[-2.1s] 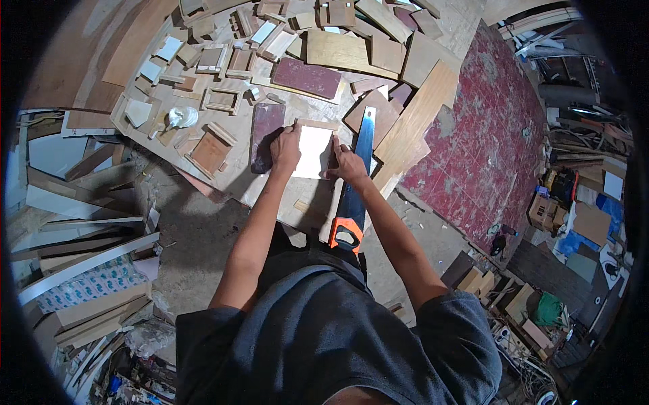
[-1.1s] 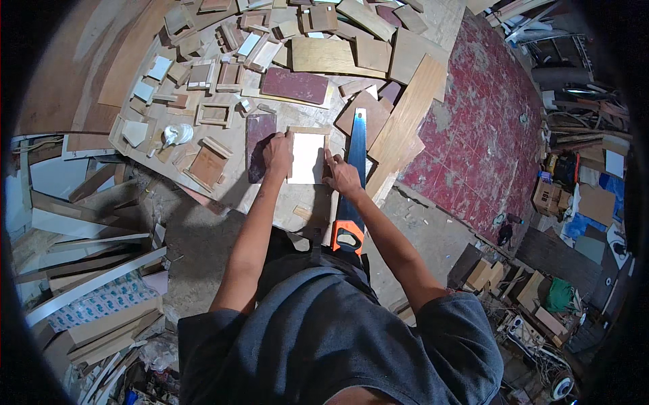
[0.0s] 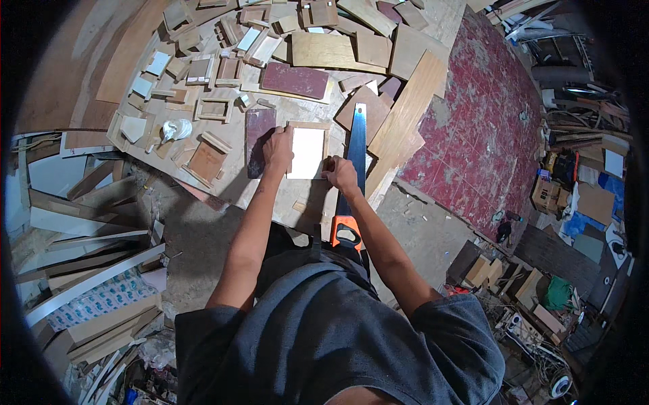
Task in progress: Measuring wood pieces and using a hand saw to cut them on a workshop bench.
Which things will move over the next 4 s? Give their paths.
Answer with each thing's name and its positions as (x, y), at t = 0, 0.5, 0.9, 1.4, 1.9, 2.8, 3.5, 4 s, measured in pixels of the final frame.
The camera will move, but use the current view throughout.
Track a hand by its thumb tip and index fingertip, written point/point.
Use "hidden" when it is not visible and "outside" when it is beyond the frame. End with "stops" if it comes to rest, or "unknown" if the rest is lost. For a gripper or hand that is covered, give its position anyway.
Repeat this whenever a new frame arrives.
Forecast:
left hand: (287, 143)/(288, 127) (286, 153)/(289, 126) (287, 154)/(288, 126) (287, 150)/(288, 132) (287, 145)/(288, 133) (290, 143)/(291, 133) (290, 153)/(293, 146) (288, 154)/(289, 151)
right hand: (325, 173)/(331, 167) (325, 175)/(328, 168) (326, 175)/(328, 157) (325, 176)/(325, 156) (326, 175)/(325, 155) (326, 174)/(325, 153) (327, 175)/(330, 155) (337, 197)/(340, 191)

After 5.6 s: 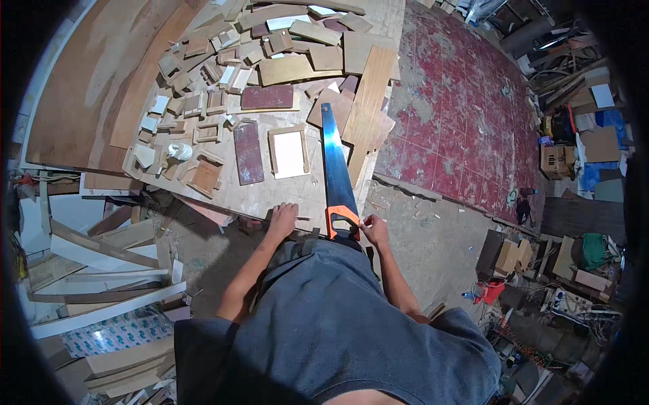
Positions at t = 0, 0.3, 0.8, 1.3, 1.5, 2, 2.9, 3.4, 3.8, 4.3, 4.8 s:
thin flat wood strip: (296, 218) (309, 204) (306, 216) (302, 215) (298, 220) (306, 222) (308, 226) (314, 215) (313, 217) (316, 223) (321, 222)
left hand: (294, 217)/(296, 211) (306, 207)/(303, 203) (305, 209)/(314, 212) (303, 212)/(306, 215) (298, 215)/(303, 220) (306, 221)/(306, 220) (309, 221)/(313, 228) (322, 216)/(319, 216) (325, 222)/(320, 215) (320, 223)/(322, 218) (308, 219)/(305, 213)
right hand: (359, 224)/(367, 221) (336, 205)/(337, 200) (327, 203)/(323, 196) (330, 198)/(333, 198) (336, 189)/(334, 185) (331, 203)/(330, 206) (330, 202)/(329, 207) (332, 205)/(331, 206) (329, 212)/(329, 215) (328, 208)/(327, 217) (346, 208)/(342, 211)

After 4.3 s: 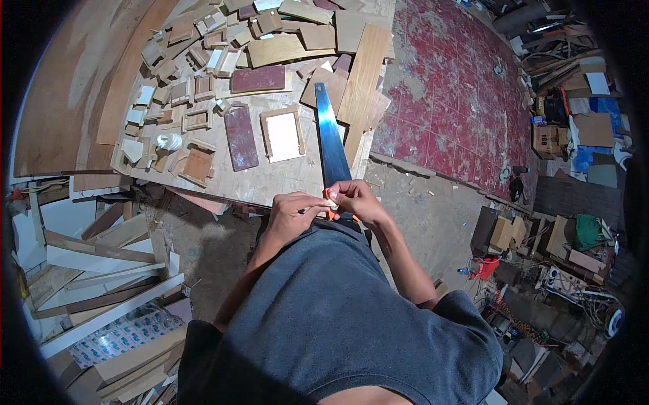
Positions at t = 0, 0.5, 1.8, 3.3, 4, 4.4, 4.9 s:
hand saw with orange handle: (334, 158) (334, 158) (334, 158) (334, 158) (334, 158) (334, 158) (360, 189)
thin flat wood strip: (318, 209) (324, 208) (325, 213) (313, 213) (284, 205) (282, 211) (296, 207)
left hand: (322, 208)/(324, 203) (310, 205)/(307, 199) (313, 211)/(320, 207) (321, 183)/(322, 191) (279, 179)/(279, 177) (275, 183)/(277, 184) (295, 183)/(296, 183)
right hand: (328, 192)/(328, 201) (347, 192)/(343, 194) (341, 223)/(340, 212) (350, 174)/(341, 181) (340, 216)/(337, 206) (338, 226)/(342, 210) (350, 236)/(360, 230)

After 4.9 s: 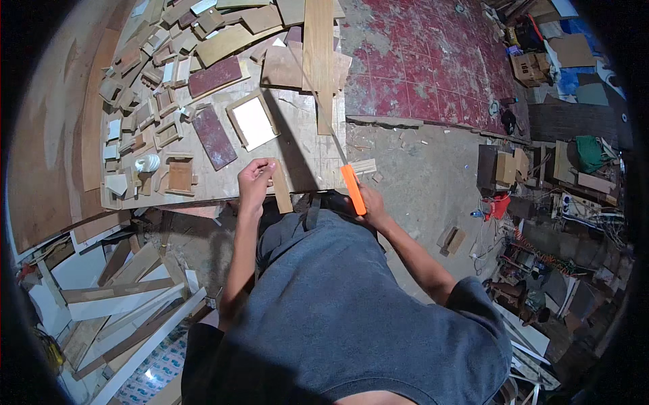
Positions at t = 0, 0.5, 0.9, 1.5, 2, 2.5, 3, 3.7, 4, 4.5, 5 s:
hand saw with orange handle: (339, 150) (422, 140) (396, 145) (389, 141) (385, 134) (378, 131) (376, 135) (368, 139) (376, 139) (375, 144) (372, 145)
thin flat wood strip: (281, 187) (333, 167) (340, 163) (339, 162) (341, 169) (338, 165) (335, 164) (335, 166) (337, 166) (338, 169) (337, 162)
left hand: (272, 163)/(274, 163) (336, 150)/(333, 148) (338, 147)/(337, 146) (337, 148)/(332, 150) stops
right hand: (345, 202)/(354, 194) (404, 178)/(403, 185) (389, 174)/(384, 177) (377, 167)/(374, 174) (374, 154)/(372, 164) (365, 137)/(365, 149) (370, 145)/(366, 159) (354, 142)/(353, 154) (360, 155)/(359, 168) (359, 154)/(360, 167) (357, 161)/(354, 173)

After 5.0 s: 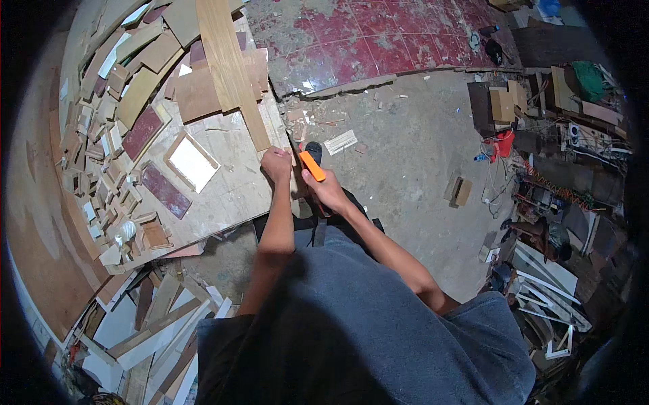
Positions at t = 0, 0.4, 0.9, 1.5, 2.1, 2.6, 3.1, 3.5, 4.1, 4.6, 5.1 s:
hand saw with orange handle: (303, 162) (306, 164) (324, 142) (310, 152) (312, 153) (315, 152) (313, 164) (309, 170) (305, 172) stops
left hand: (287, 153)/(283, 155) (298, 165)/(294, 166) (296, 168)/(294, 168) (295, 167)/(294, 166) (298, 166)/(296, 165) (299, 163)/(298, 162) (299, 162)/(297, 161) (293, 165)/(292, 164) (291, 171)/(292, 169) (294, 171)/(294, 171) (297, 175)/(294, 173)
right hand: (303, 172)/(306, 184) (312, 170)/(315, 183) (339, 152)/(341, 171) (324, 166)/(329, 182) (327, 169)/(329, 182) (329, 166)/(333, 183) (320, 172)/(324, 187) (309, 174)/(312, 188) (304, 177)/(310, 190) (304, 176)/(311, 189) (305, 167)/(311, 181)

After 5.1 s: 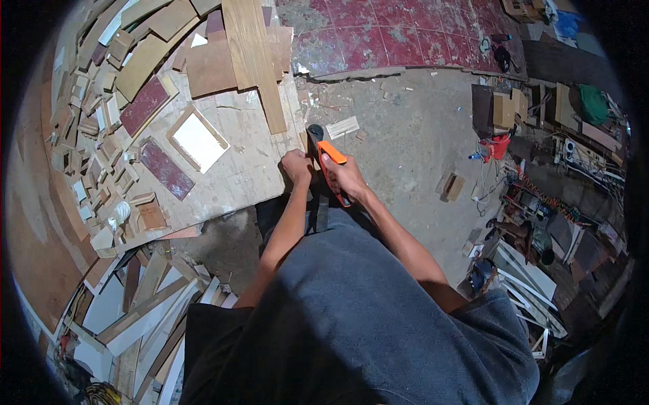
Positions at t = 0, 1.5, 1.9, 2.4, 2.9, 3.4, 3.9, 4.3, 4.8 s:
hand saw with orange handle: (322, 164) (324, 161) (323, 161) (325, 158) (327, 165) (332, 168) (344, 160) (353, 136) (368, 133)
thin flat wood strip: (308, 157) (308, 153) (308, 151) (308, 147) (308, 149) (316, 153) (325, 156) (314, 155) (275, 190)
left hand: (305, 159)/(302, 158) (304, 150)/(303, 151) (306, 151)/(303, 150) (306, 152)/(306, 151) (305, 153)/(305, 152) (316, 144)/(309, 135) (330, 135)/(325, 134) (326, 145)/(328, 138) (258, 166)/(260, 160)
right hand: (324, 155)/(329, 170) (334, 159)/(340, 176) (333, 161)/(339, 175) (331, 154)/(335, 167) (339, 164)/(344, 178) (347, 169)/(351, 183) (363, 170)/(367, 186) (374, 159)/(372, 174) (355, 177)/(359, 187)

